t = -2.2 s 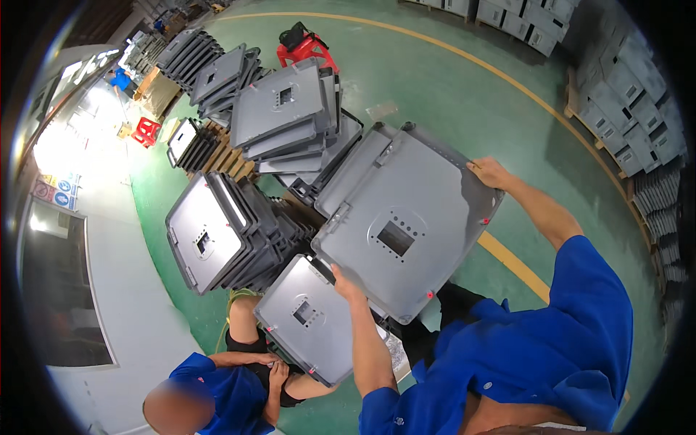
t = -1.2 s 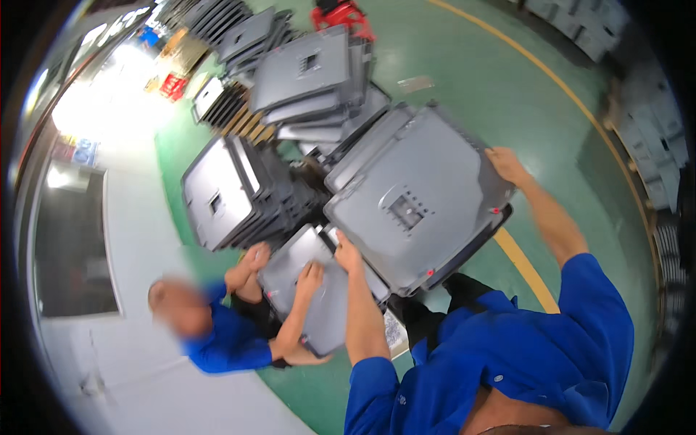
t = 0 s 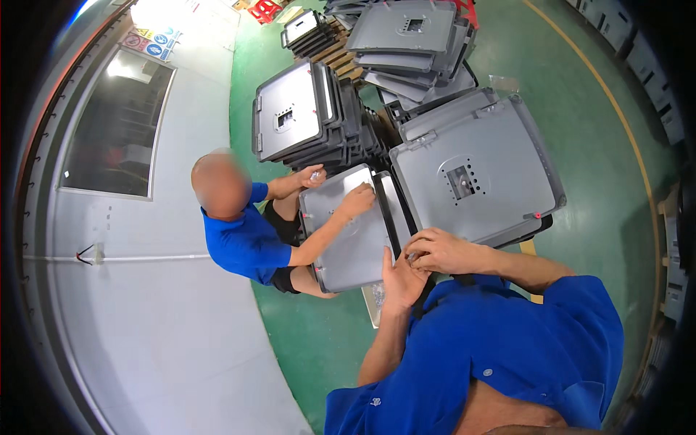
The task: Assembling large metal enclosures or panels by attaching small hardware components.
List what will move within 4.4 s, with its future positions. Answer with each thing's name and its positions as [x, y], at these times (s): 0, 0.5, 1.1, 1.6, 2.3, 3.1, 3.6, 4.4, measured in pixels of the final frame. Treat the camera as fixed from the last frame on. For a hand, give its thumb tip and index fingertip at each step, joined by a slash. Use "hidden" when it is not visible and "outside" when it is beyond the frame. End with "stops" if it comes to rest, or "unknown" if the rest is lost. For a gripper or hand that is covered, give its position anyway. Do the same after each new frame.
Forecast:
handful of small metal pins: hidden hidden hidden hidden hidden [392, 291] [382, 309] [323, 403]
left hand: [385, 249]/[418, 239] [363, 269]/[383, 263] [363, 318]/[372, 314] [419, 380]/[423, 380] [390, 296]/[382, 294] [393, 288]/[393, 287] [374, 304]/[382, 308] [315, 392]/[320, 400]
right hand: [423, 270]/[421, 266] [384, 243]/[381, 238] [368, 280]/[365, 275] [380, 315]/[376, 315] [431, 328]/[430, 327] [437, 319]/[440, 319] [433, 323]/[434, 321] [333, 339]/[332, 340]

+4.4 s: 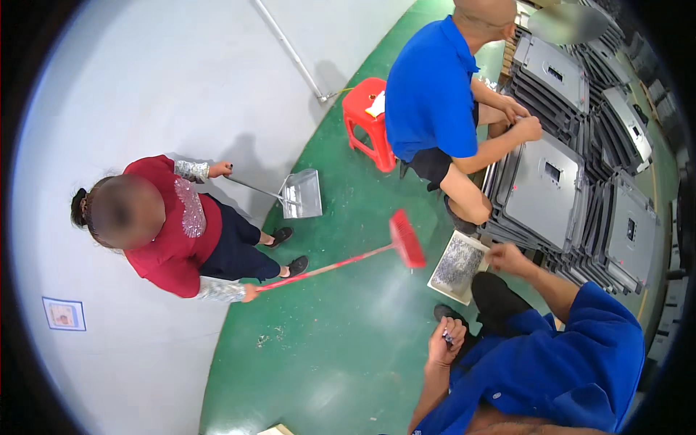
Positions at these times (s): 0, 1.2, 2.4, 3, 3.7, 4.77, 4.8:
handful of small metal pins: [447, 339] [305, 139] [311, 27] [365, 1] outside [507, 8] [509, 9]
left hand: [444, 317]/[447, 333] [305, 127]/[305, 135] [318, 22]/[312, 26] [376, 1]/[367, 0] outside [517, 15]/[509, 10] [519, 15]/[511, 11]
right hand: [495, 261]/[490, 262] [346, 97]/[344, 96] [360, 97]/[360, 99] [385, 61]/[385, 64] [385, 46]/[385, 48] [517, 64]/[519, 66] [517, 65]/[519, 67]

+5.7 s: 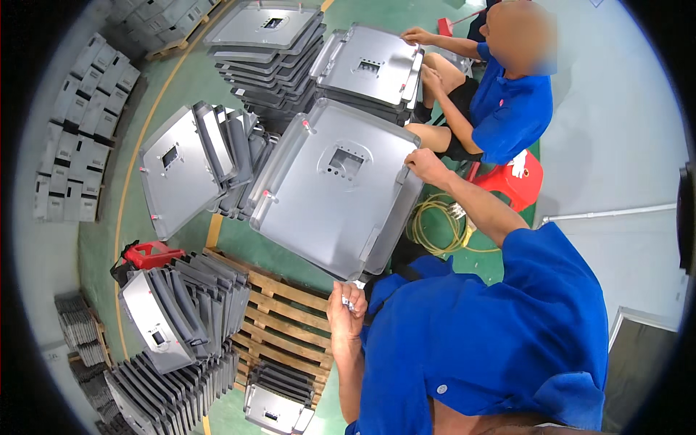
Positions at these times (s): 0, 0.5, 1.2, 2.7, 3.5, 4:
handful of small metal pins: [348, 302] [358, 282] [361, 254] [370, 280] stops
left hand: [334, 281]/[344, 300] [340, 260]/[354, 278] [341, 237]/[359, 248] [348, 261]/[362, 276] stops

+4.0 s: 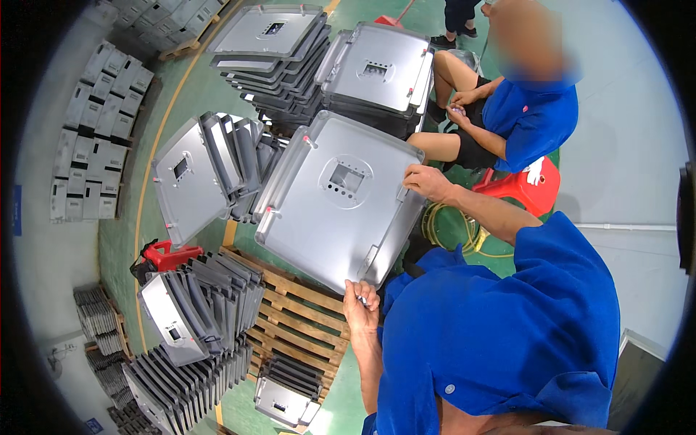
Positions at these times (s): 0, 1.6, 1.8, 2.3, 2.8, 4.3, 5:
handful of small metal pins: [362, 300] [356, 274] [359, 275] [369, 284] [368, 286] [350, 319] [350, 318]
left hand: [344, 281]/[357, 296] [333, 263]/[352, 253] [337, 263]/[354, 249] [351, 271]/[364, 260] [353, 273]/[361, 264] [331, 308]/[346, 311] [332, 305]/[346, 309]
right hand: [408, 187]/[408, 185] [385, 224]/[374, 214] [370, 268]/[354, 263] [377, 284]/[369, 276] [376, 286]/[372, 279] [374, 256]/[372, 256] [376, 262]/[374, 261]

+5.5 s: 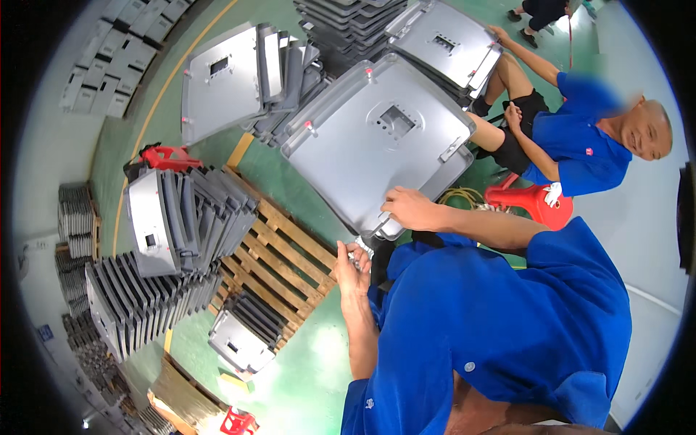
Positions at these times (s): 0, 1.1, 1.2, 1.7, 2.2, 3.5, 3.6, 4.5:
gray metal panel with square cutout and red latches: [378, 144] [378, 144] [378, 144] [378, 144] [378, 144] [377, 141] [376, 138] [454, 78]
left hand: [338, 241]/[354, 249] [355, 234]/[365, 234] [353, 236]/[363, 235] [341, 238]/[354, 242] [341, 229]/[350, 235] [330, 203]/[327, 217] [326, 203]/[324, 215] [430, 120]/[432, 142]
right hand: [394, 216]/[388, 210] [387, 203]/[384, 199] [397, 199]/[394, 196] [400, 207]/[399, 207] [398, 212]/[398, 210] [415, 185]/[416, 185] [415, 184]/[416, 182] [521, 112]/[510, 114]

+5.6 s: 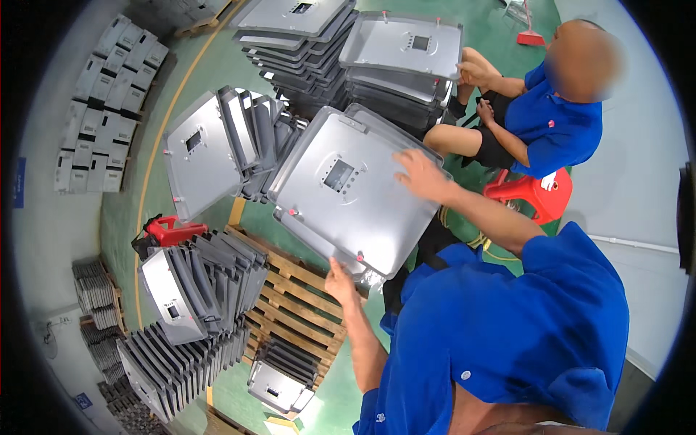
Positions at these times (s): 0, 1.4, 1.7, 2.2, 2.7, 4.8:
handful of small metal pins: hidden [361, 236] [369, 230] [377, 231] [374, 239] [374, 268]
left hand: [331, 259]/[347, 268] [339, 222]/[349, 215] [351, 216]/[364, 205] [365, 217]/[376, 205] [368, 227]/[370, 218] [365, 255]/[369, 247]
right hand: [397, 175]/[397, 155] [385, 231]/[366, 219] [391, 224]/[377, 214] [388, 222]/[378, 215] [383, 171]/[376, 163] [363, 126]/[362, 126]

